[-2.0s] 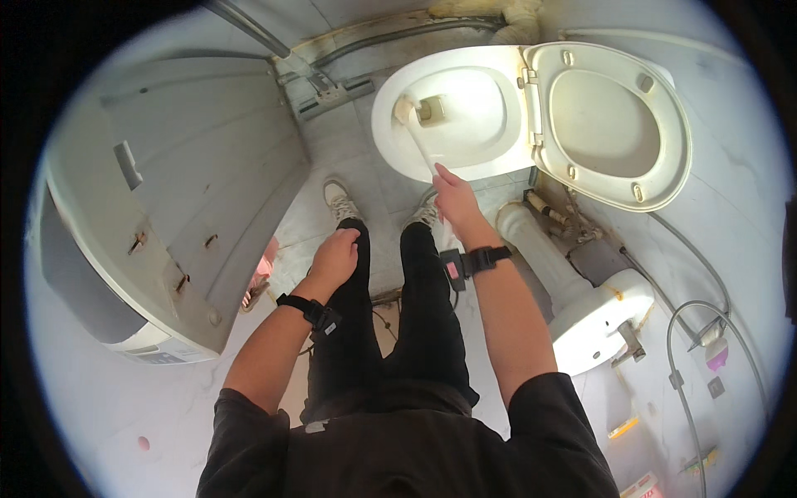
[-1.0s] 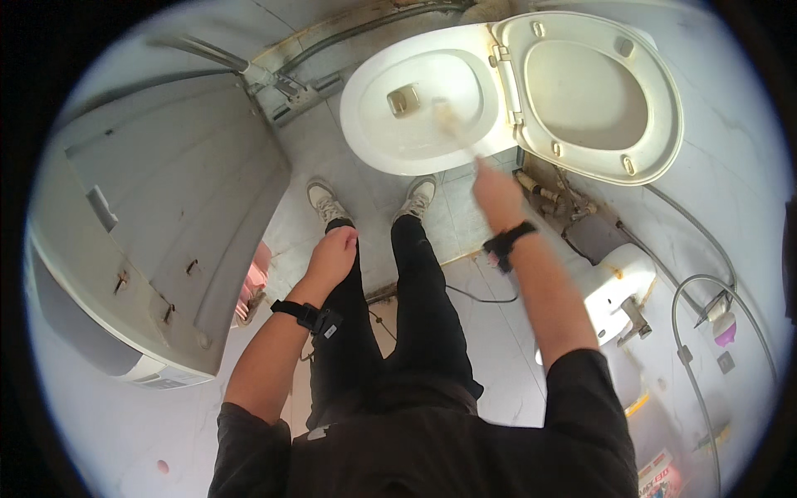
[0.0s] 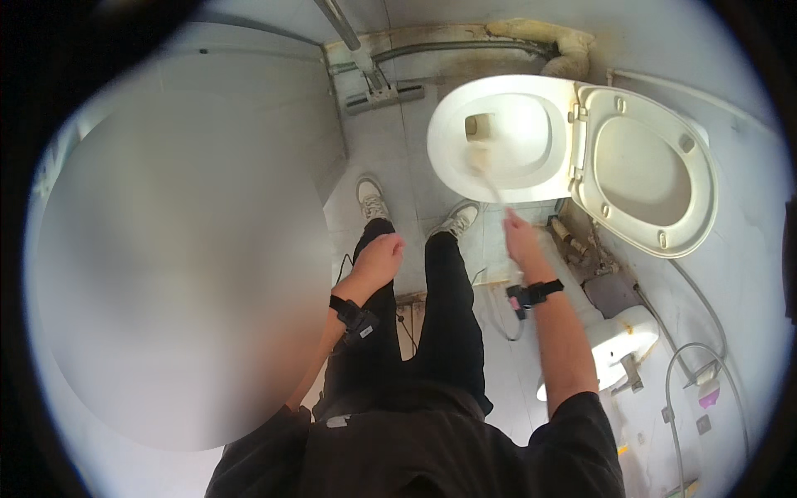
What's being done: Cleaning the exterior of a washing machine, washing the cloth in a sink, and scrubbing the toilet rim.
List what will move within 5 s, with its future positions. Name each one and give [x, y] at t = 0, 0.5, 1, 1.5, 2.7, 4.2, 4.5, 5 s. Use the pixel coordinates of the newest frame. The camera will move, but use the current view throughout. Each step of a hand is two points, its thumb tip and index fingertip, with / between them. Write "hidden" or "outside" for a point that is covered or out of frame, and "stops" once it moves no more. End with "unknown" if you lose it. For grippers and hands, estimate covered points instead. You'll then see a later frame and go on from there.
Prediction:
white toilet brush: [497, 197] [533, 192] [487, 194] [467, 175] [539, 178] [475, 173] [494, 191] [499, 197]
left hand: [396, 245]/[397, 240] [434, 240]/[434, 235] [465, 212]/[461, 218] [445, 215]/[444, 216] [455, 213]/[461, 219] [382, 300]/[382, 128] [321, 443]/[295, 284] [499, 468]/[480, 54]
right hand: [502, 212]/[502, 201] [533, 208]/[536, 193] [509, 213]/[504, 202] [472, 187]/[473, 172] [566, 207]/[552, 182] [476, 191]/[479, 179] [499, 216]/[502, 203] [487, 213]/[488, 193]

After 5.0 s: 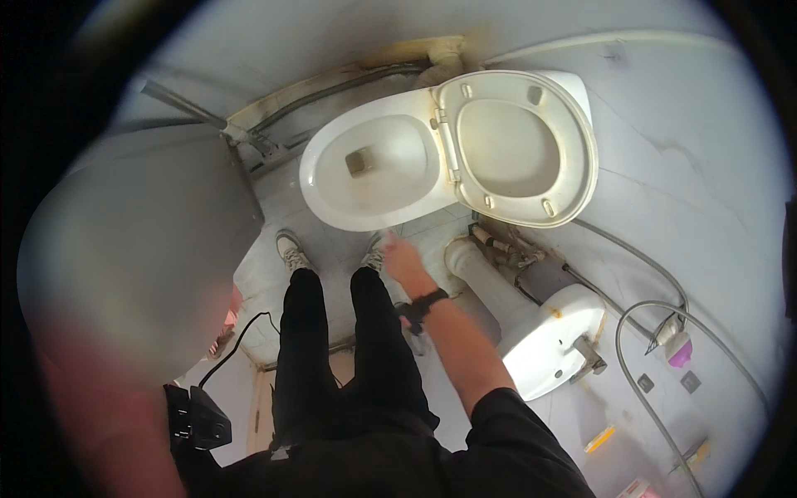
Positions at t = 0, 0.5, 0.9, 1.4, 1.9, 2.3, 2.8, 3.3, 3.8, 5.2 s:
white toilet brush: [387, 224] [362, 239] [355, 243] [373, 232] [365, 216] [428, 158] [426, 148] [338, 206] [385, 199] [377, 230]
left hand: [95, 309]/[87, 234] [347, 254]/[351, 261] [363, 238]/[374, 250] [383, 234]/[396, 241] [370, 228]/[383, 238] [343, 248]/[354, 256] [323, 256]/[339, 263] [311, 260]/[328, 267] [295, 267]/[310, 274] [318, 263]/[334, 271]
right hand: [378, 242]/[377, 223] [367, 251]/[368, 238] [364, 251]/[357, 252] [393, 249]/[386, 241] [368, 227]/[366, 218] [443, 180]/[432, 161] [448, 172]/[434, 152] [348, 211]/[348, 214] [382, 215]/[383, 203] [373, 236]/[371, 228]

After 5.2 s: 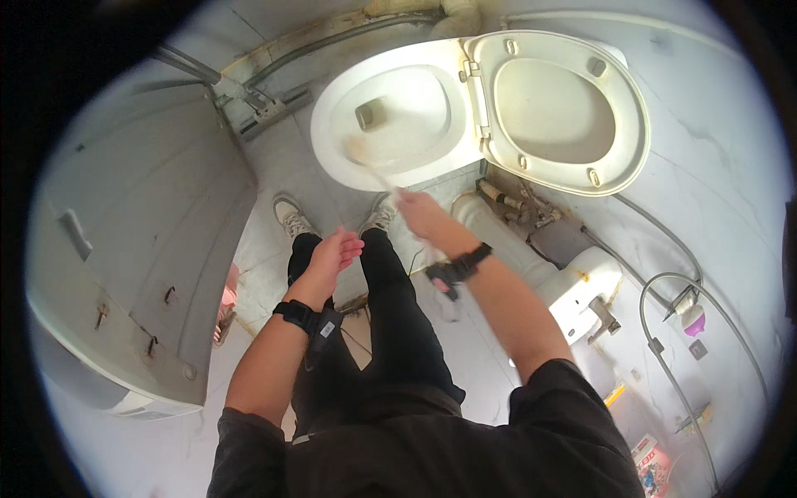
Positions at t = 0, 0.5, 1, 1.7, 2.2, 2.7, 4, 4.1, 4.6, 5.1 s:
white toilet brush: [391, 189] [448, 132] [427, 148] [439, 171] [367, 162] [430, 170] [372, 156] [373, 159] [385, 148] [380, 148]
left hand: [327, 232]/[345, 238] [327, 236]/[344, 239] [318, 238]/[334, 242] [323, 232]/[340, 237] [306, 232]/[324, 235] [307, 233]/[323, 237] [355, 242]/[368, 244] [347, 244]/[361, 245] [312, 257]/[324, 258] [298, 243]/[311, 245]
right hand: [387, 196]/[383, 187] [456, 157]/[455, 155] [439, 176]/[439, 159] [444, 177]/[442, 173] [371, 178]/[364, 172] [422, 190]/[418, 171] [388, 139]/[376, 140] [374, 165]/[368, 159] [387, 161]/[391, 155] [378, 157]/[371, 155]

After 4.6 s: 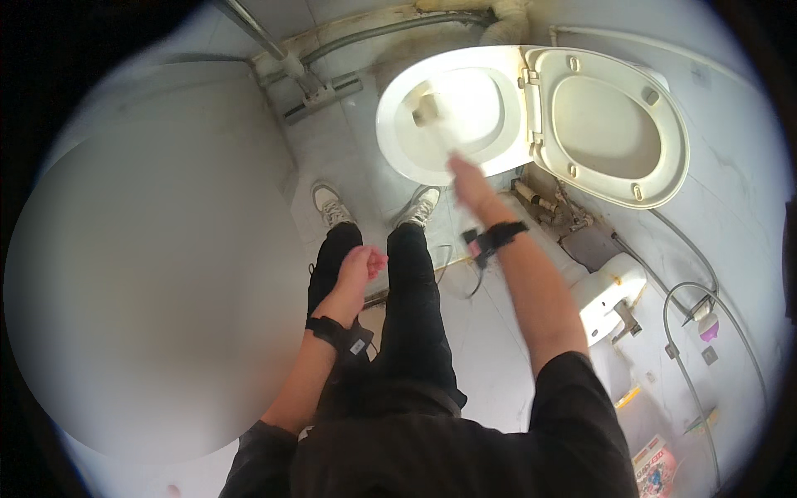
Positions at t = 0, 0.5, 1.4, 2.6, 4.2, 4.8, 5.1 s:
white toilet brush: [446, 144] [442, 144] [433, 162] [437, 125] [474, 192] [418, 156] [464, 186]
left hand: [367, 244]/[378, 246] [355, 229]/[367, 232] [422, 225]/[427, 227] [356, 235]/[366, 236] [348, 240]/[358, 239] [338, 254]/[347, 254] [349, 238]/[359, 238]
right hand: [449, 157]/[449, 152] [441, 152]/[432, 150] [440, 174]/[432, 167] [432, 129]/[428, 145] [503, 202]/[495, 197] [427, 174]/[421, 165] [475, 191]/[471, 184]

